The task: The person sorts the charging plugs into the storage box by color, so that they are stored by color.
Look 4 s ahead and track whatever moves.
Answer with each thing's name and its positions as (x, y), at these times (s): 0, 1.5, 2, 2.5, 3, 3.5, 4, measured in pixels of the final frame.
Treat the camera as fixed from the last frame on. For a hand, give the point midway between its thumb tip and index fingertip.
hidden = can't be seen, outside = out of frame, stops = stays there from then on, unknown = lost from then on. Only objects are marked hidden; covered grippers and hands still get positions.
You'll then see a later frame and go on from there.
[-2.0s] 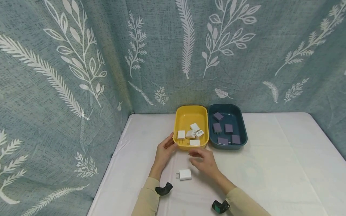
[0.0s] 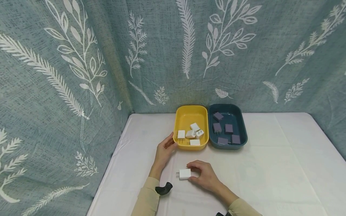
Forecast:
white charging plug: (185, 174) (185, 160) (186, 149) (186, 140) (185, 135) (184, 132) (183, 142)
right hand: (181, 170) (182, 158) (183, 148) (183, 140) (181, 134) (180, 130) (186, 130)

